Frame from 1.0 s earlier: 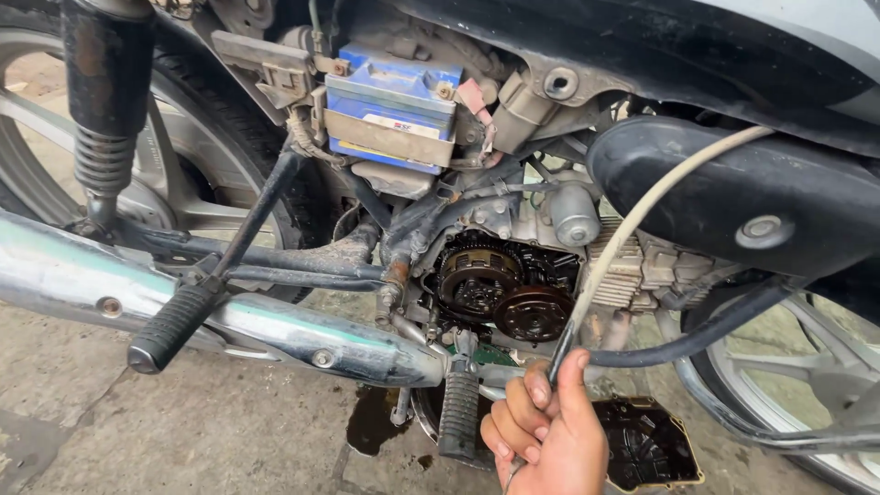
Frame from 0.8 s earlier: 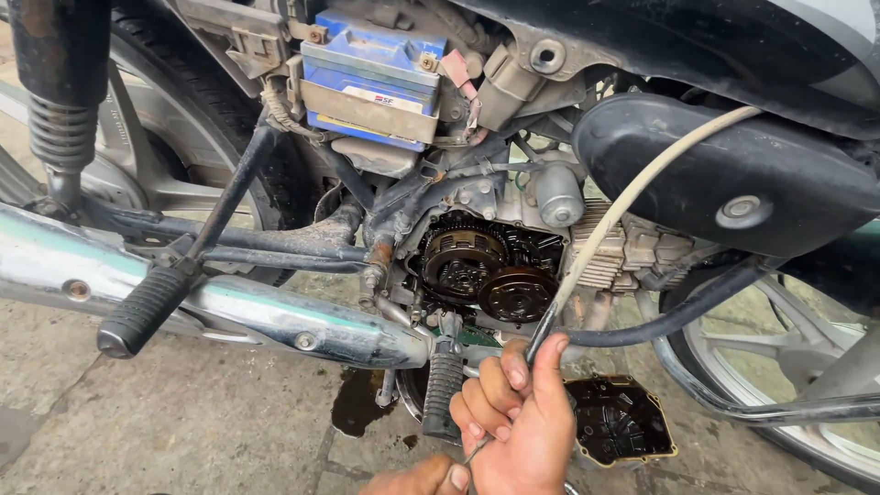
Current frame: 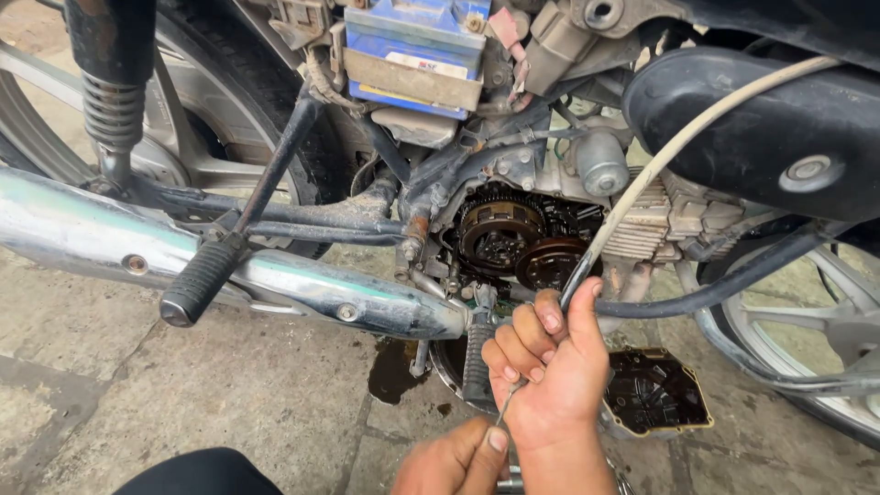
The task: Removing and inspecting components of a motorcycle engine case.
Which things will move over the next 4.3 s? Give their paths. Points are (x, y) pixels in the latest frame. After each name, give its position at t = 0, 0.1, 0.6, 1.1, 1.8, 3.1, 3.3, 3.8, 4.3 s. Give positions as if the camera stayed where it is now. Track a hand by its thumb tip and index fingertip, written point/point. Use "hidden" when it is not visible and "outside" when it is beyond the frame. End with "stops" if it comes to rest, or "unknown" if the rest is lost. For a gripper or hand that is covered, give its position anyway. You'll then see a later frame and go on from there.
beige clutch cable with metal end: (633, 194) (640, 192) (599, 172) (580, 162) (604, 130) (589, 134) (598, 140) (611, 147) (610, 143)
left hand: (498, 433)/(499, 453) (495, 416)/(487, 441) (493, 399)/(493, 440) (464, 346)/(462, 368) (491, 300)/(494, 305) (511, 305)/(514, 319) (512, 313)/(516, 324) (510, 318)/(512, 319) (513, 317)/(514, 317)
right hand: (600, 281)/(554, 328) (604, 281)/(554, 326) (581, 241)/(532, 289) (502, 285)/(467, 291) (474, 328)/(472, 316) (483, 350)/(459, 354) (484, 350)/(462, 351) (477, 354)/(455, 336) (471, 363)/(460, 329)

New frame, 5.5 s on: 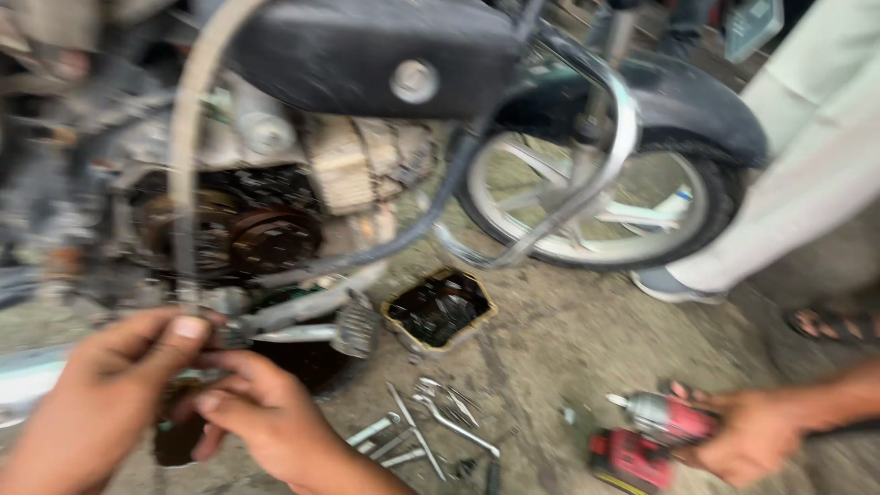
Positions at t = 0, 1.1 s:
beige clutch cable with metal end: (187, 124) (170, 142)
left hand: (193, 321)/(213, 331) (157, 304)/(183, 296)
right hand: (209, 396)/(196, 375) (633, 480)/(631, 443)

